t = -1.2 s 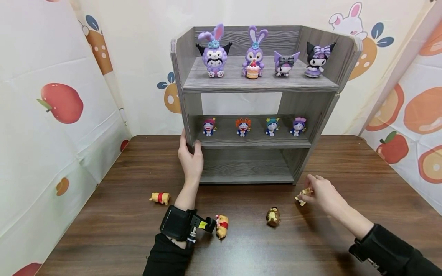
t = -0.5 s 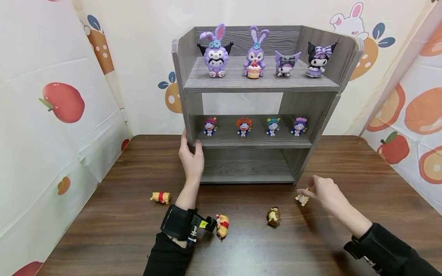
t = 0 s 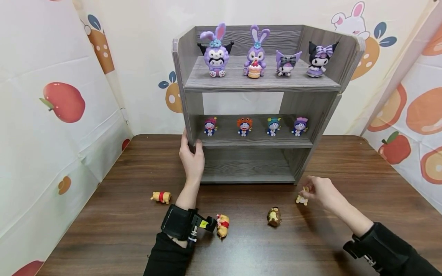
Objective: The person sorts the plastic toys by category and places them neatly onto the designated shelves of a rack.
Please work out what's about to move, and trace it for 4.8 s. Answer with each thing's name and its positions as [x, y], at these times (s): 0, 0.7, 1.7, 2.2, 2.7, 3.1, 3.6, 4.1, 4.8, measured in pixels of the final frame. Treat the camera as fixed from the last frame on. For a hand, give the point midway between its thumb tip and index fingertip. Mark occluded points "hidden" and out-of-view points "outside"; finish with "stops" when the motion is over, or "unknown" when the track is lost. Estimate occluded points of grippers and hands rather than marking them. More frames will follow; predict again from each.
pale yellow rabbit figurine: [303, 197] [302, 196] [286, 179] [281, 171] [281, 168] stops
right hand: [304, 193] [301, 192] [285, 175] [283, 165] [285, 162] [286, 161] [286, 164] [280, 183] [274, 206]

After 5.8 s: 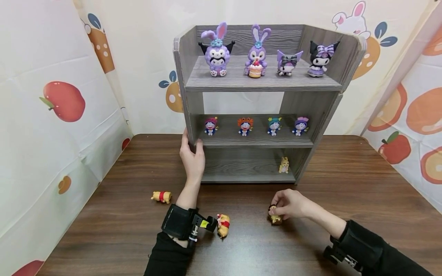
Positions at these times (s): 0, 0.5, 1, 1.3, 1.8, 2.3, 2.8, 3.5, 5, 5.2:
brown owl figurine: [275, 215] [272, 205] [274, 206] [276, 209] [276, 209] [276, 206] [268, 186] [263, 165] stops
right hand: [272, 213] [271, 204] [275, 208] [277, 212] [274, 212] [273, 210] [265, 190] [260, 170] [260, 164] [260, 164]

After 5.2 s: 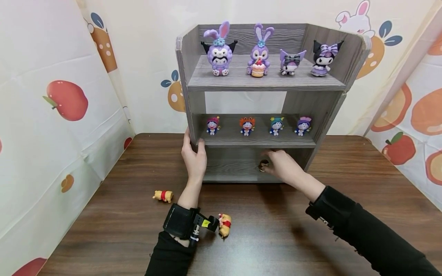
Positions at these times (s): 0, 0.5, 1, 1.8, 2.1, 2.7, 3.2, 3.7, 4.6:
right hand: [262, 164] [250, 188] [262, 180] [324, 130] [332, 127] [320, 131] stops

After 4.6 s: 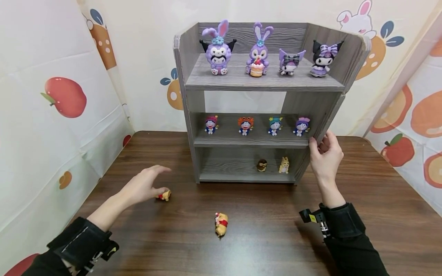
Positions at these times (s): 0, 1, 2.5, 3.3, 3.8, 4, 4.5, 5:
Winnie the Pooh figurine: [163, 196] [163, 194] [174, 194] [175, 193] [182, 193] [191, 192] [219, 180] [231, 170]
left hand: [168, 181] [167, 198] [174, 196] [175, 193] [182, 192] [191, 193] [219, 179] [233, 170]

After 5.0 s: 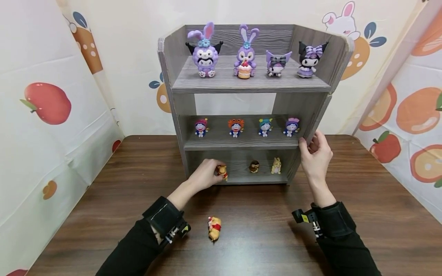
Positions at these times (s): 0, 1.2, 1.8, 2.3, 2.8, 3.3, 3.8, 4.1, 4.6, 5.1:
Winnie the Pooh figurine: [222, 172] [231, 166] stops
Winnie the Pooh figurine holding Piglet: [214, 228] [214, 228] [214, 228] [214, 228] [216, 229] [215, 231] [216, 229] [216, 223] [211, 214] [212, 215]
left hand: [225, 172] [233, 166] [232, 171] [232, 204] [222, 229] [216, 233] [217, 234] [218, 227] [213, 219] [213, 215]

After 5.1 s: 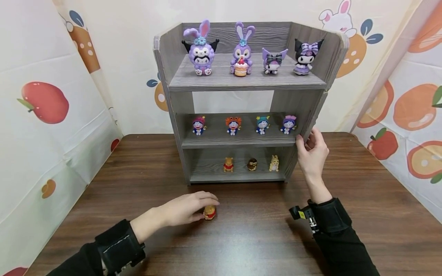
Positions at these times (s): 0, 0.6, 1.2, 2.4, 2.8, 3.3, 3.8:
Winnie the Pooh figurine holding Piglet: [210, 212] [209, 212] [211, 208] [206, 171] [206, 169] [206, 170] hidden
left hand: [211, 212] [211, 212] [212, 208] [204, 173] [202, 169] [202, 168] unknown

